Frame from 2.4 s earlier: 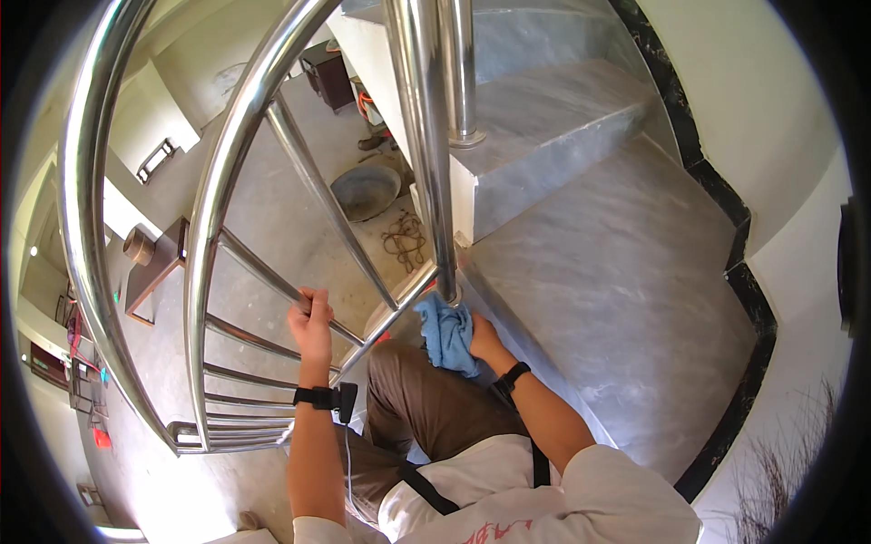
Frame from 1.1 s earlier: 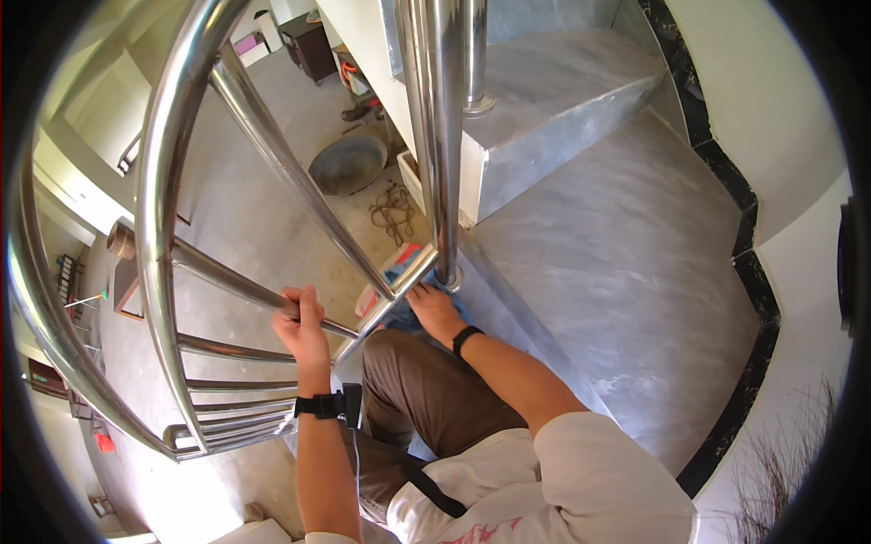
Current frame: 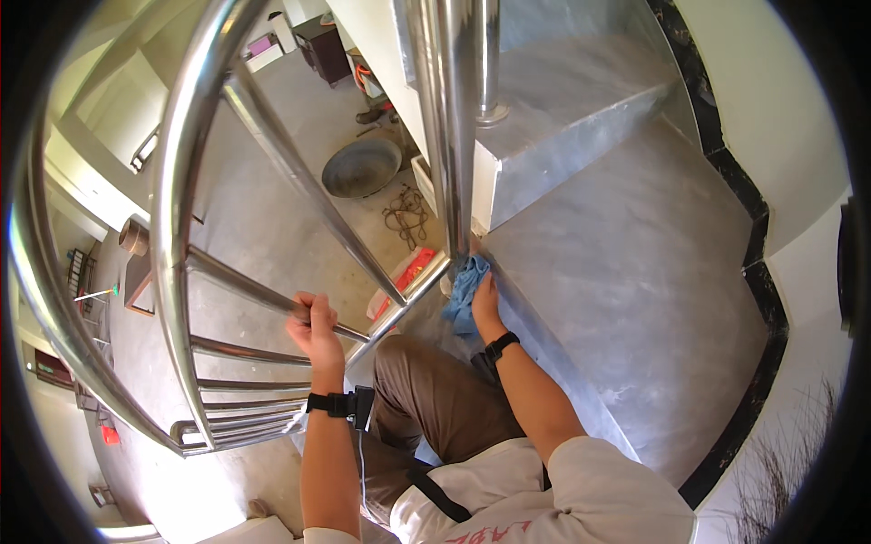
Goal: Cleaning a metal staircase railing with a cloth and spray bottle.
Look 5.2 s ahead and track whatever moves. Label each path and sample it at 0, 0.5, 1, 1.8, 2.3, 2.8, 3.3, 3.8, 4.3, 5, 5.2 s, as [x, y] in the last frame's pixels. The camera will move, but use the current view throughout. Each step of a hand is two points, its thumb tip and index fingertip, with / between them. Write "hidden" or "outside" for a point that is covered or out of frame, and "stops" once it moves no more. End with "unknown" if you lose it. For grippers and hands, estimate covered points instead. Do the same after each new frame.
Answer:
blue cleaning cloth: [464, 291] [459, 275] [410, 264] [405, 264] [419, 284] [408, 285] [352, 83] [362, 186] hidden [181, 289] [188, 362]
left hand: [322, 294]/[319, 311] [348, 315]/[320, 305] [356, 384]/[356, 385] [372, 370]/[375, 377] [357, 364]/[362, 370] [341, 372]/[348, 376] [341, 369]/[349, 374] [341, 361]/[350, 367] [347, 369]/[355, 374] [368, 363]/[371, 366] [358, 369]/[362, 371]
right hand: [485, 269]/[481, 266] [483, 271]/[492, 238] [421, 294]/[409, 273] [431, 298]/[405, 260] [433, 287]/[414, 270] [419, 292]/[402, 261] [367, 55]/[326, 57] [365, 209]/[379, 169] unknown

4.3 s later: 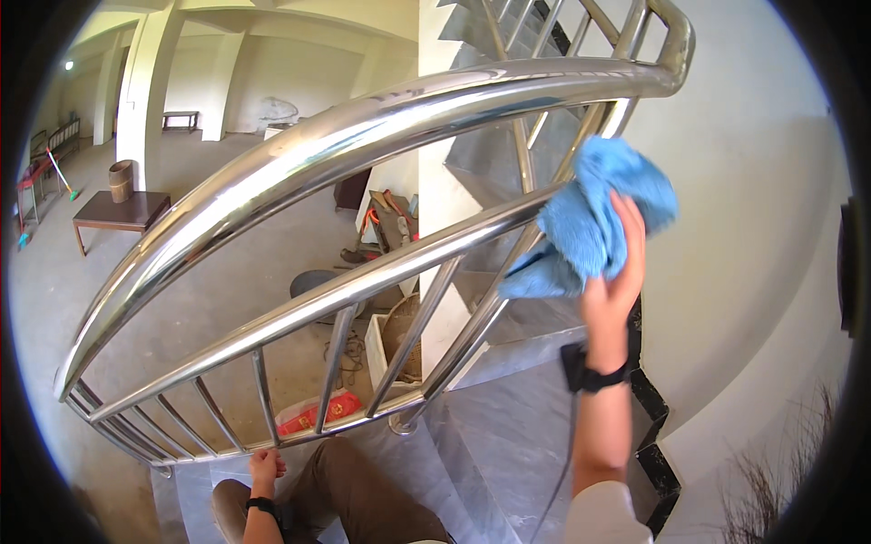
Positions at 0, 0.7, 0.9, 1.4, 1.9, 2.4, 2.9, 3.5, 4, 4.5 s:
blue cleaning cloth: [592, 218] [286, 306] [203, 352] [274, 344] [513, 230] [303, 314] [203, 368] [497, 302] [469, 280] [450, 283]
left hand: [273, 450]/[277, 457] [290, 455]/[291, 459] [281, 455]/[281, 459] [273, 464]/[275, 469] [290, 459]/[292, 464] [291, 462]/[291, 467] [283, 472]/[284, 475] [296, 467]/[296, 472] stops
right hand: [588, 248]/[614, 196] [263, 337]/[277, 285] [188, 363]/[194, 337] [291, 351]/[274, 320] [538, 238]/[542, 182] [270, 321]/[304, 292] [196, 391]/[180, 365] [520, 307]/[563, 287] [443, 273]/[467, 247] [422, 277]/[435, 259]

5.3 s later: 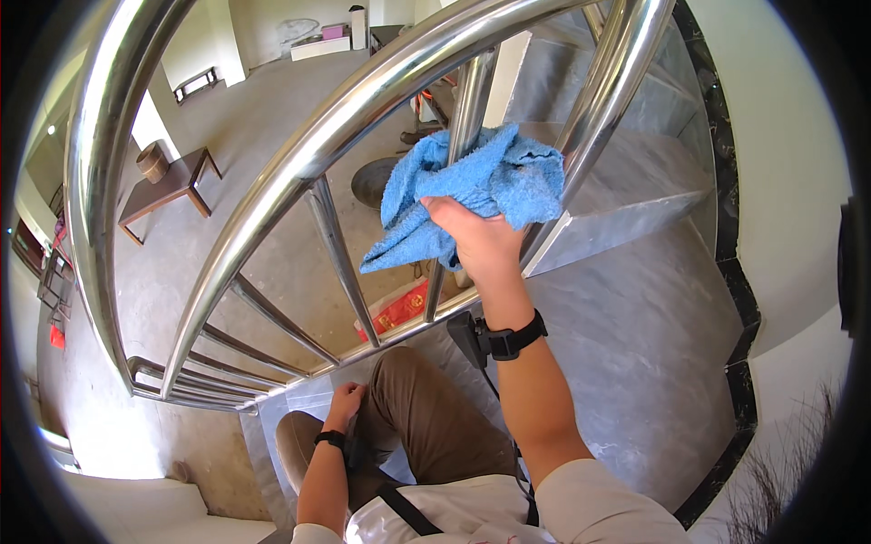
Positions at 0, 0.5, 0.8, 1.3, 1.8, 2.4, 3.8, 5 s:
blue cleaning cloth: [470, 190] [462, 224] [455, 241] [451, 268] [444, 281] [446, 307] stops
right hand: [426, 201]/[438, 178] [422, 232]/[434, 209] [422, 247]/[438, 224] [421, 275]/[444, 238] [420, 298]/[432, 270] [437, 325]/[451, 296] [447, 327]/[444, 296] [449, 334]/[452, 303]

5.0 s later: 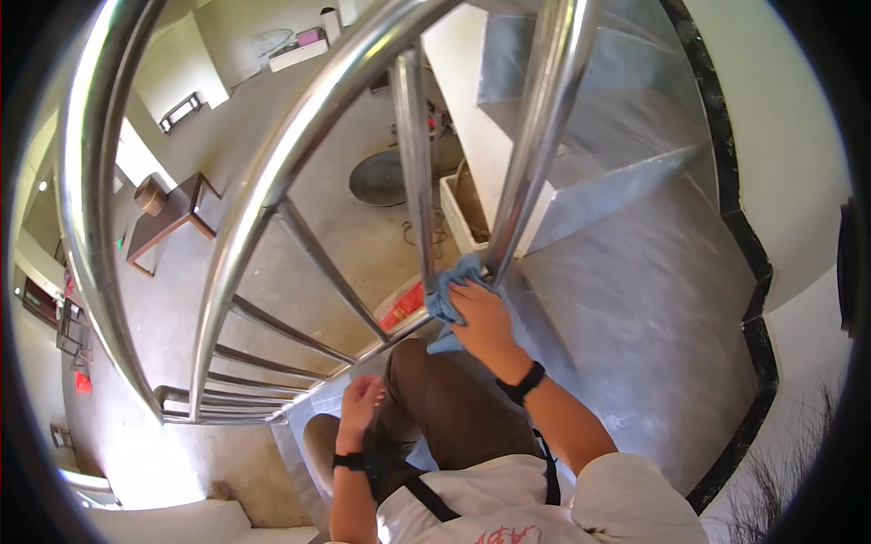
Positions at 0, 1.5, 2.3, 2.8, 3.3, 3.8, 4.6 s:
blue cleaning cloth: [452, 299] [447, 391] [501, 381] [573, 310] [437, 368] [422, 364] [416, 357]
left hand: [378, 382]/[380, 381] [454, 450]/[435, 445] [455, 465]/[440, 430] [511, 412]/[503, 382] [409, 417]/[387, 401] [442, 419]/[434, 405] [436, 424]/[429, 410]
right hand: [452, 321]/[451, 291] [455, 390]/[462, 350] [518, 354]/[517, 344] [579, 314]/[572, 309] [509, 337]/[499, 338] [423, 329]/[415, 334] [435, 343]/[439, 338]

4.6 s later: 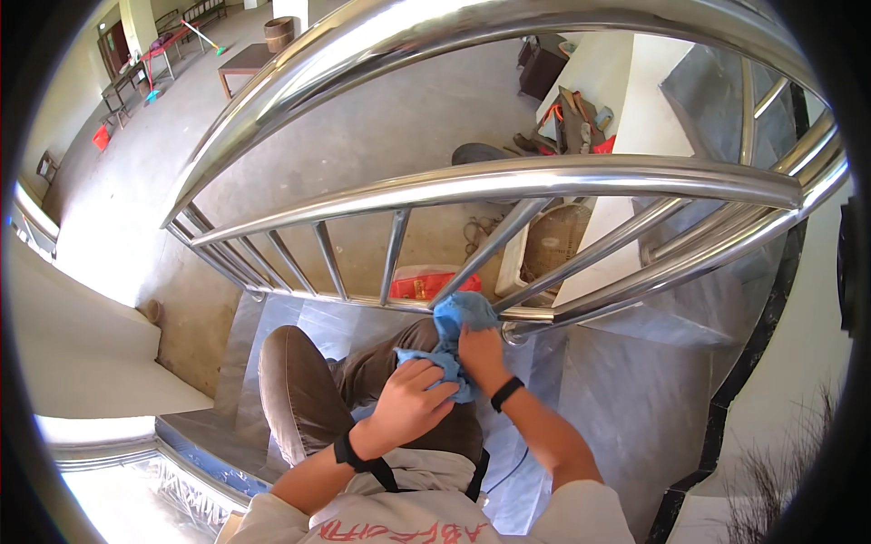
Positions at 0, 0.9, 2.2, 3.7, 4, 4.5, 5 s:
blue cleaning cloth: [453, 340] [422, 343] [427, 342] [478, 238] [488, 254] [491, 245] [483, 239]
left hand: [449, 404]/[456, 391] [443, 401]/[445, 389] [442, 395]/[438, 385] [440, 283]/[438, 245] [471, 299]/[473, 252] [485, 293]/[488, 257] [506, 273]/[498, 231]
right hand: [462, 338]/[466, 335] [439, 313]/[445, 293] [448, 332]/[442, 318] [494, 230]/[514, 205] [481, 216]/[498, 203] [500, 215]/[514, 201] [512, 199]/[510, 171]

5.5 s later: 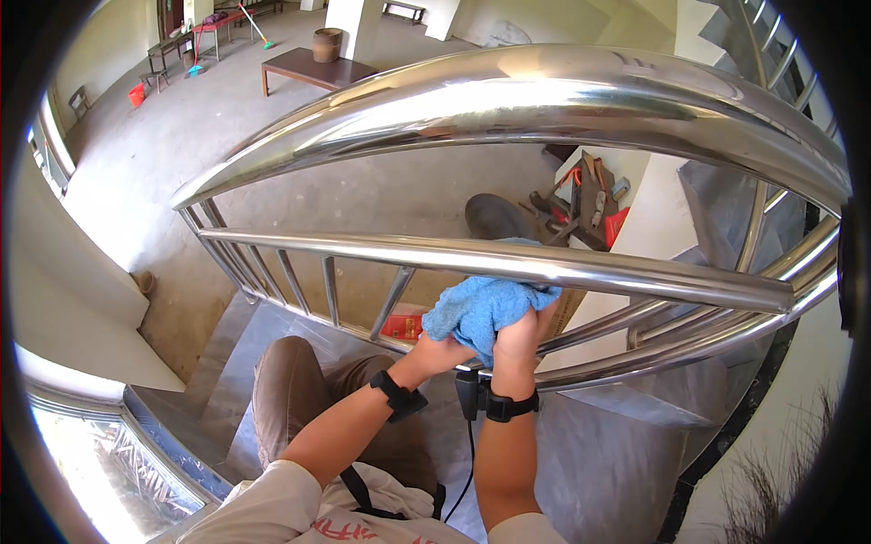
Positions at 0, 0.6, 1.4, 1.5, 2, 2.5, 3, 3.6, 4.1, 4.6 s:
blue cleaning cloth: [483, 307] [454, 323] [410, 350] [407, 353] [421, 358] [416, 345] [463, 404] [400, 375] [402, 363] [411, 378]
left hand: [490, 342]/[485, 309] [461, 352]/[459, 327] [395, 373]/[388, 361] [396, 374]/[386, 364] [409, 342]/[408, 337] [400, 341]/[404, 346] [414, 435]/[430, 422] [399, 398]/[388, 393] [398, 374]/[390, 372] [397, 423]/[424, 387]
right hand: [508, 283]/[529, 255] [459, 315]/[462, 307] [424, 333]/[426, 329] [424, 336]/[425, 330] [445, 352]/[442, 347] [432, 343]/[426, 334] [423, 402]/[428, 383] [393, 361]/[403, 352] [390, 350]/[398, 343] [460, 368]/[432, 357]

